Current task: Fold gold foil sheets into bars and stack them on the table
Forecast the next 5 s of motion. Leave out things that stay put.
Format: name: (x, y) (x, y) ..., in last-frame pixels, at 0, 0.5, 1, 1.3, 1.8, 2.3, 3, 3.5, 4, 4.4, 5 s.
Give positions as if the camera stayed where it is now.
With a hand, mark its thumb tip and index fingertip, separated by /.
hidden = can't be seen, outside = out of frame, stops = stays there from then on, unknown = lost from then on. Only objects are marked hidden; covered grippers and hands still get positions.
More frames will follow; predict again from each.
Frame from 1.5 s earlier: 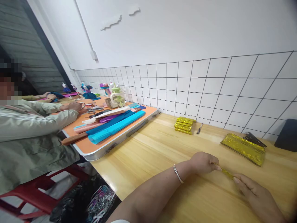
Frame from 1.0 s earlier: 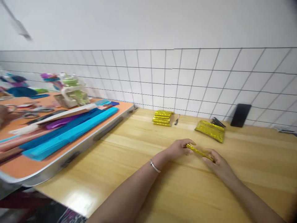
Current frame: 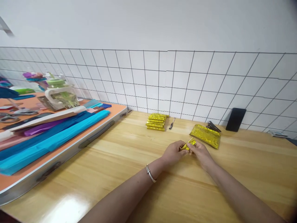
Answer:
folded gold foil sheet: (187, 146) (186, 140) (187, 141) (187, 144) (187, 145) (187, 145) stops
left hand: (187, 150)/(187, 149) (183, 144)/(185, 143) (184, 146)/(185, 144) (184, 145)/(186, 144) (186, 146)/(188, 146) (185, 146)/(187, 146) (185, 146)/(187, 142) (185, 147)/(188, 142) (185, 148)/(189, 142) (184, 148)/(187, 142) (183, 149)/(186, 141)
right hand: (190, 144)/(190, 147) (189, 142)/(188, 144) (190, 144)/(189, 146) (191, 143)/(189, 145) (189, 145)/(190, 141) (189, 146)/(188, 143) stops

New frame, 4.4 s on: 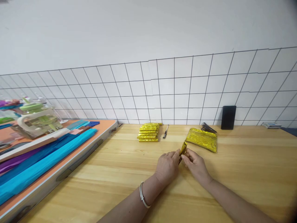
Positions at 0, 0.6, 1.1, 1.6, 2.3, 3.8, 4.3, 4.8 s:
folded gold foil sheet: (182, 151) (182, 151) (182, 151) (182, 152) (180, 153) (179, 156) stops
left hand: (179, 159)/(181, 150) (178, 159)/(181, 150) (180, 158)/(182, 152) (182, 160)/(183, 152) (179, 159)/(180, 143) stops
right hand: (183, 156)/(182, 149) (183, 155)/(182, 150) (184, 156)/(182, 149) (183, 156)/(181, 151) (183, 158)/(181, 155) (181, 159)/(182, 159) stops

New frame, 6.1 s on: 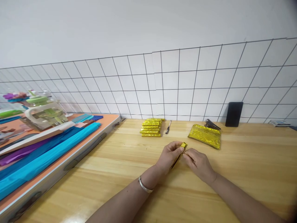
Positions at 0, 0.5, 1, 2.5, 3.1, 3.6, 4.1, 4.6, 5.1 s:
folded gold foil sheet: (180, 154) (178, 156) (183, 150) (175, 145) (185, 155) stops
left hand: (184, 149)/(185, 146) (184, 152)/(182, 149) (182, 149)/(178, 147) (176, 142)/(174, 140) (189, 159)/(190, 154) (189, 158)/(187, 157) (189, 155)/(188, 153) stops
right hand: (186, 156)/(185, 159) (188, 151)/(187, 148) (187, 151)/(188, 151) (184, 154)/(187, 157) (191, 149)/(186, 144) (190, 149)/(190, 148) (190, 148)/(192, 147) (190, 147)/(192, 147) (190, 147)/(190, 146)

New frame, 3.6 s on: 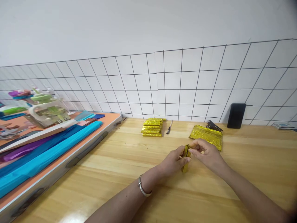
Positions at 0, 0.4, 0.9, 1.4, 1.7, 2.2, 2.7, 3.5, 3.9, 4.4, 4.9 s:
left hand: (190, 159)/(188, 157) (190, 156)/(189, 154) (190, 157)/(189, 154) (189, 156)/(188, 153) (189, 156)/(189, 157) (187, 152)/(189, 155) (187, 152)/(190, 151) (186, 152)/(190, 150) stops

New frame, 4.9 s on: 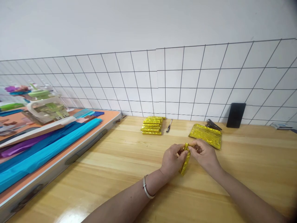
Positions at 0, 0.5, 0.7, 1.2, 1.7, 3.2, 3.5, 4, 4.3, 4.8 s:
folded gold foil sheet: (185, 159) (185, 159) (185, 159) (185, 154) (185, 154) (182, 162) (185, 163) (181, 165) stops
right hand: (190, 147)/(191, 147) (190, 148)/(191, 149) (190, 148)/(191, 149) (189, 149)/(190, 150) (189, 149)/(189, 150) (187, 149)/(190, 148) (188, 149)/(189, 148) (186, 152)/(188, 152) stops

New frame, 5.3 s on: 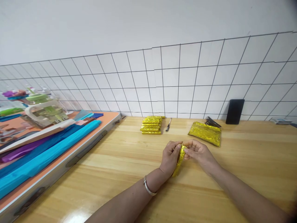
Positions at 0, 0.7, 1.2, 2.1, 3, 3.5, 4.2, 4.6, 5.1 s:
folded gold foil sheet: (180, 159) (185, 147) (186, 147) (187, 148) (188, 147) (186, 145) (181, 146) (182, 148) (182, 149)
left hand: (180, 146)/(183, 143) (187, 153)/(186, 140) (188, 154)/(183, 138) (190, 154)/(189, 151) (189, 157)/(189, 155) (185, 151)/(183, 150) (186, 149)/(182, 143) (185, 149)/(185, 147) (187, 150)/(187, 150)
right hand: (186, 149)/(184, 146) (188, 147)/(187, 144) (186, 149)/(187, 146) (185, 153)/(184, 147) (185, 150)/(186, 148) (190, 144)/(190, 141) (184, 156)/(182, 154) (182, 160)/(180, 159) (183, 160)/(181, 159)

